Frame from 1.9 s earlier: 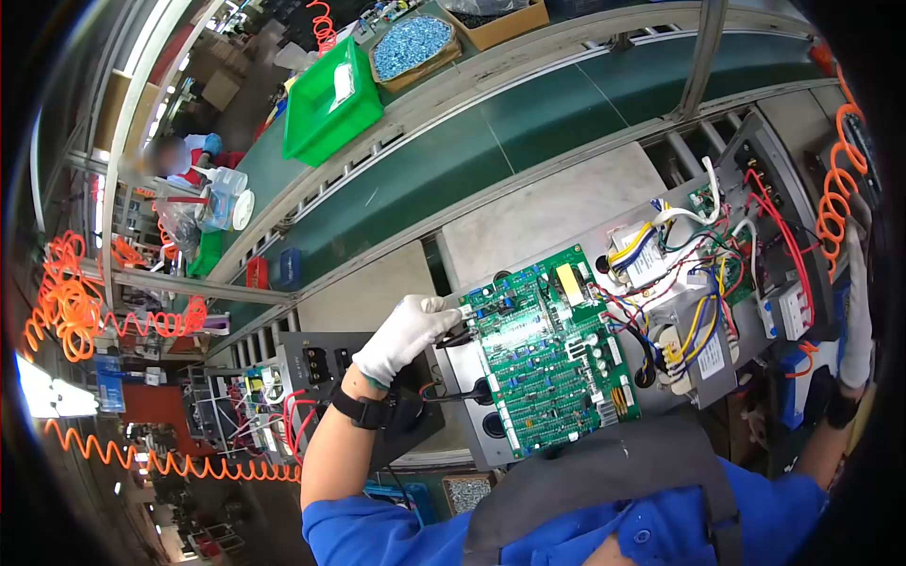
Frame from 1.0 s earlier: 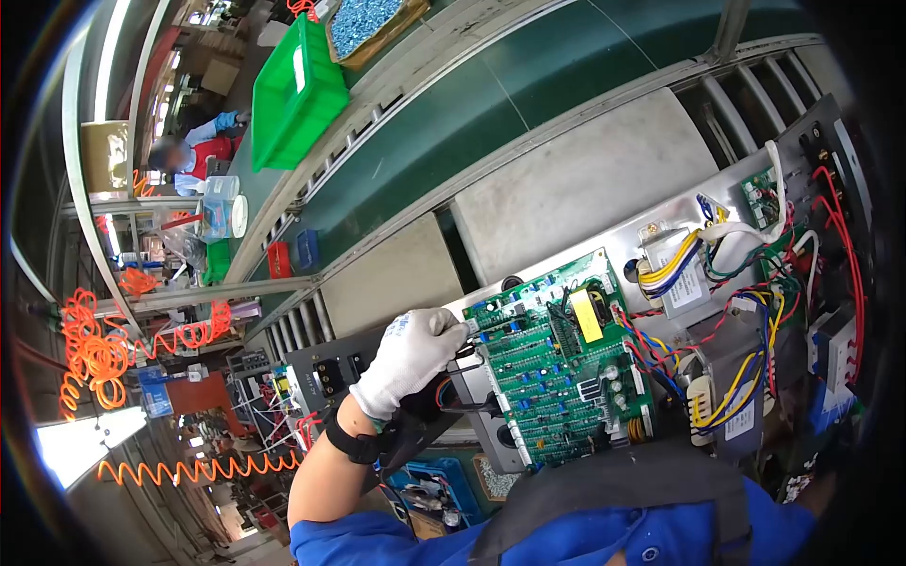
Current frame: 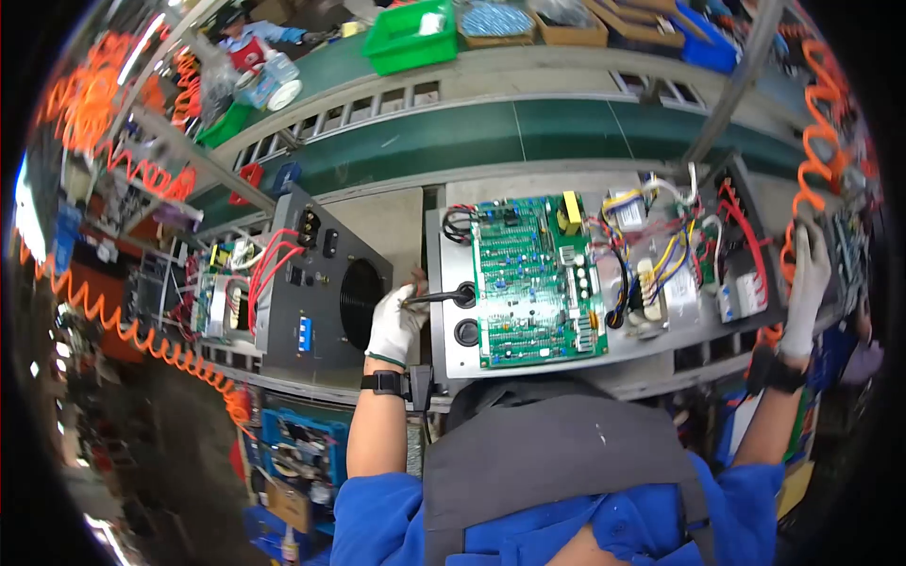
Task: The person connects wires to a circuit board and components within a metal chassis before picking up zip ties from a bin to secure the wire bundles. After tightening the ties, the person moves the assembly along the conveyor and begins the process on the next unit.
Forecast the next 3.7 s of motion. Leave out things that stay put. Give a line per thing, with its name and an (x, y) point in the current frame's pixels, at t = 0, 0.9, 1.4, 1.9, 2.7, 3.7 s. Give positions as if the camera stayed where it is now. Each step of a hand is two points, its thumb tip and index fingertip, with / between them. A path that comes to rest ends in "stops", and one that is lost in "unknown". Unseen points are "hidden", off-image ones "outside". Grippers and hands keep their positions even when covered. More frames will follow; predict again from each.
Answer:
multicolored wire bundle with black sleeve: (428, 297) (333, 362) (427, 360) (451, 326) (475, 311) (486, 307)
left hand: (405, 288)/(414, 280) (390, 325)/(399, 298) (479, 376)/(492, 345) (480, 341)/(463, 364) (481, 340)/(461, 356) (492, 340)/(474, 363)
right hand: (802, 231)/(800, 221) (350, 314)/(358, 305) (484, 364)/(475, 344) (808, 343)/(816, 321) (802, 386)/(809, 366) (800, 404)/(808, 385)

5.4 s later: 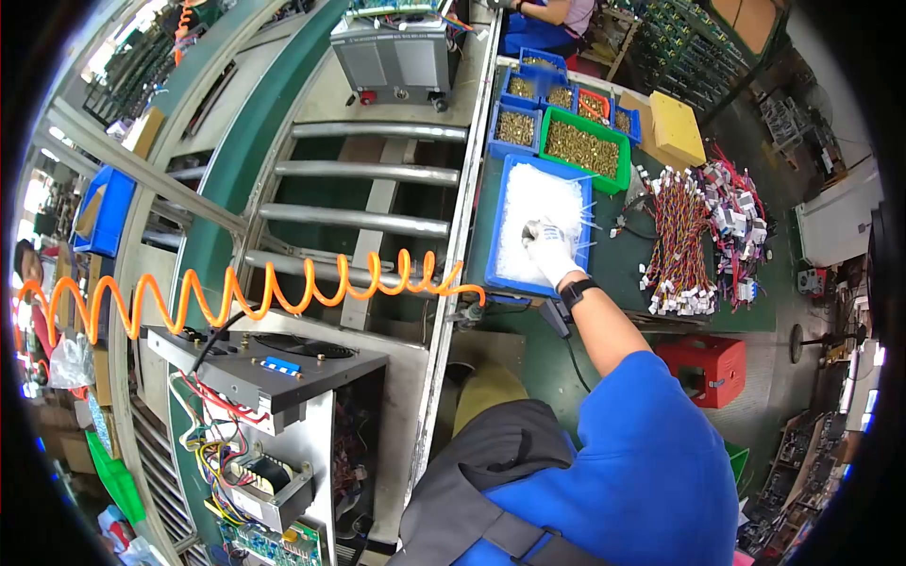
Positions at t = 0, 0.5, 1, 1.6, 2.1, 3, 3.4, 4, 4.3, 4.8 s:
white zip tie: hidden hidden hidden outside (332, 563) outside outside outside outside outside

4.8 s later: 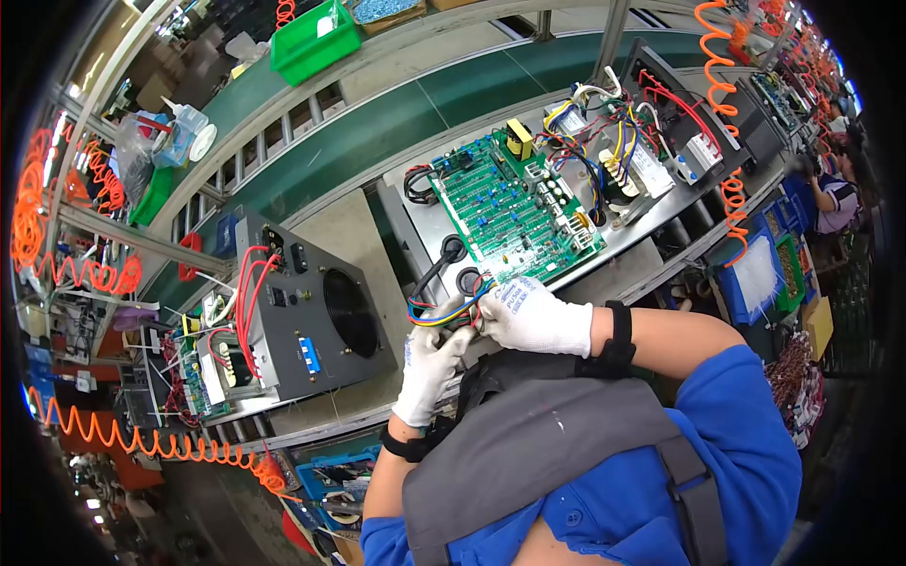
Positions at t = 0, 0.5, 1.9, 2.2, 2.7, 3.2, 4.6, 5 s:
white zip tie: (469, 320) (469, 340) (496, 317) (502, 327) (502, 320) (498, 326) (484, 319) (509, 336)
multicolored wire bundle with black sleeve: (425, 316) (436, 310) (452, 289) (451, 292) (453, 293) (452, 294) (444, 278) (446, 292)
left hand: (469, 331)/(463, 306) (448, 323)/(444, 307) (475, 328)/(479, 314) (488, 335)/(493, 321) (486, 332)/(488, 326) (489, 337)/(488, 326) (502, 342)/(497, 340) (460, 321)/(461, 309)
right hand: (488, 327)/(494, 323) (498, 339)/(480, 327) (518, 328)/(514, 311) (511, 339)/(510, 322) (512, 329)/(513, 315) (505, 338)/(498, 322) (485, 303)/(481, 299) (605, 248)/(589, 236)

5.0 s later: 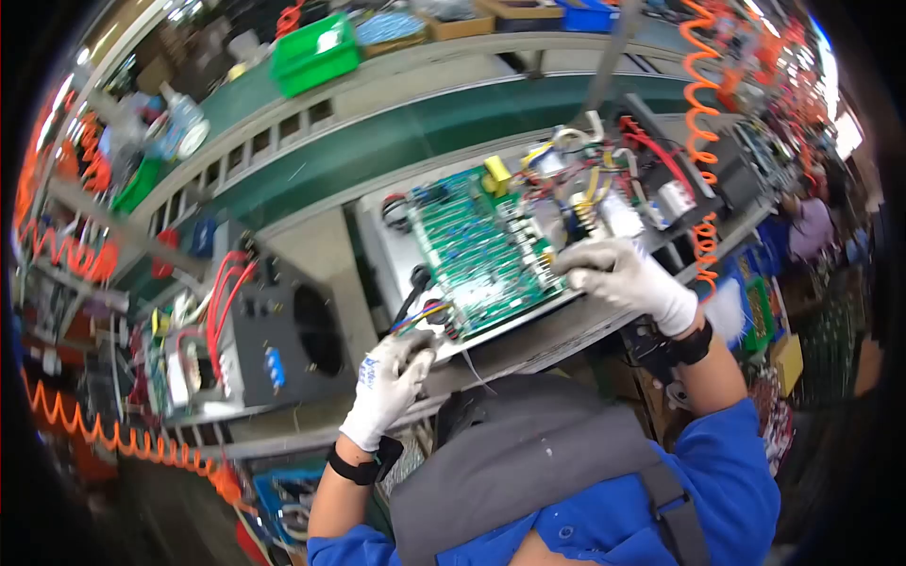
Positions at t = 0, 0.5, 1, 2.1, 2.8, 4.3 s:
left hand: (425, 347)/(426, 336) (428, 289)/(435, 279) (552, 193)/(551, 170) (476, 278)/(459, 238) (394, 316)/(374, 310) (565, 308)/(557, 315)
right hand: (568, 288)/(555, 276) (726, 204)/(726, 184) (699, 178)/(693, 163) (706, 180)/(700, 168) (718, 193)/(723, 173) (591, 273)/(579, 277)

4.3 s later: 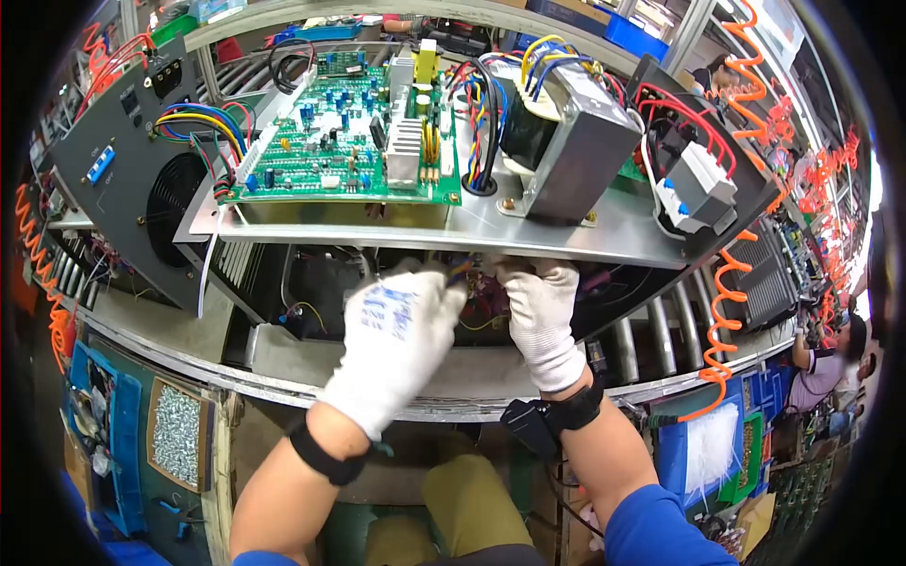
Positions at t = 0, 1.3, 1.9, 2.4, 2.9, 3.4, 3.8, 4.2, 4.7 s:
metal chassis with green circuit board: (474, 177) (474, 177) (474, 177) (474, 177) (482, 172) (486, 198) (477, 184) stops
yellow and blue wires with white connector: (507, 65) (507, 65) (507, 65) (507, 65) (507, 65) (516, 58) outside outside (438, 11)
left hand: (456, 291)/(436, 297) (443, 257)/(431, 250) (434, 268)/(422, 255) (408, 407)/(393, 336) (460, 63)/(468, 60) (515, 53)/(505, 54) outside/(527, 7) outside outside/(416, 7)
right hand: (536, 272)/(510, 267) (520, 267)/(488, 236) (498, 284)/(495, 287) (540, 326)/(549, 282) (727, 199)/(738, 180) (746, 185)/(749, 185) (703, 36)/(698, 10) outside outside

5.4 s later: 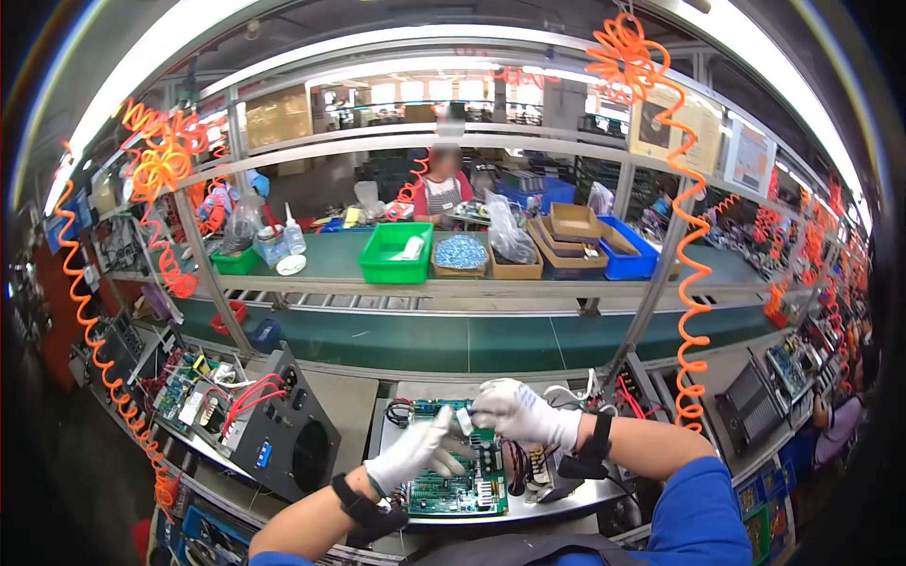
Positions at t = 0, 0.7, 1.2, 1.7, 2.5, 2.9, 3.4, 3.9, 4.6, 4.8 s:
yellow and blue wires with white connector: (467, 419) (473, 426) (475, 428) (474, 439) (516, 417) (518, 416) stops
left hand: (460, 416)/(470, 423) (456, 420)/(459, 432) (449, 447)/(454, 437) (454, 424)/(463, 443) (441, 488)/(445, 474) (437, 493)/(442, 476) (437, 493)/(443, 474) (438, 493)/(445, 475) (548, 452)/(546, 423) (548, 415)/(547, 390)
right hand: (477, 427)/(472, 420) (481, 433)/(477, 425) (476, 400)/(468, 402) (483, 442)/(476, 428) (503, 449)/(517, 447) (502, 448)/(514, 448) (504, 452)/(517, 451) (498, 456)/(512, 452) (603, 405)/(601, 403) (610, 405)/(604, 392)

